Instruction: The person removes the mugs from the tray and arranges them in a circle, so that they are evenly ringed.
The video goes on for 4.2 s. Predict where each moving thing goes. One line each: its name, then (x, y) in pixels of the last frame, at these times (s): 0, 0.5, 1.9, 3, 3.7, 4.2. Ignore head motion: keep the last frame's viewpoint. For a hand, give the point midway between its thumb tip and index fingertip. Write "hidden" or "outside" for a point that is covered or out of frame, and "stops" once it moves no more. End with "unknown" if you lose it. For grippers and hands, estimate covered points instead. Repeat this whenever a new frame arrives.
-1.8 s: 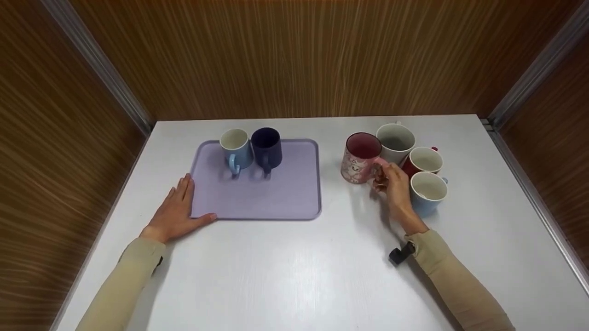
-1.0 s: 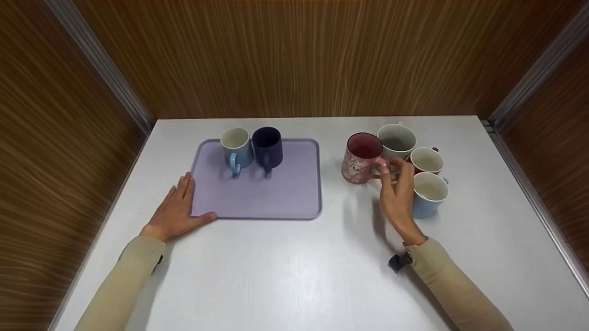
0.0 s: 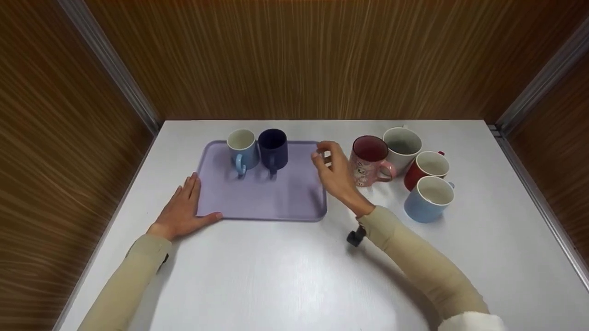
dark navy mug: (273, 149) (273, 149) (275, 146) (288, 137) (309, 143) (331, 152)
right hand: (320, 149) (284, 160) (277, 163) (304, 153) (333, 159) (360, 168)

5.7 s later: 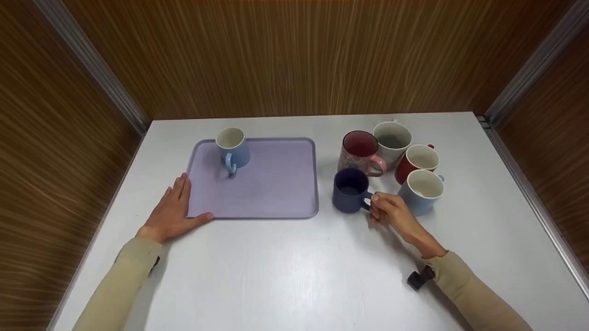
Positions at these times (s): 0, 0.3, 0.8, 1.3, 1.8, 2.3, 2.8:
right hand: (380, 202) (382, 204) (378, 198) (385, 190) (386, 184) (385, 181) (387, 172)

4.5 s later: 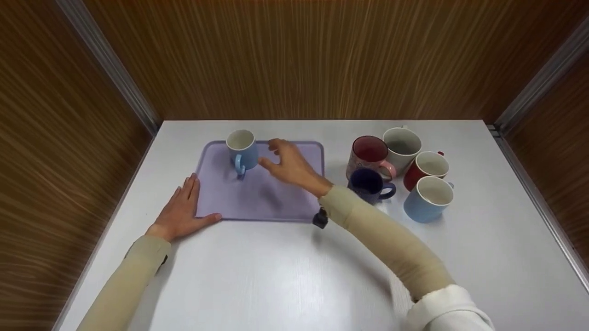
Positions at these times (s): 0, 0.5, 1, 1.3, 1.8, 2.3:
right hand: (268, 150) (244, 165) (236, 167) (238, 165) (247, 163) (258, 164)

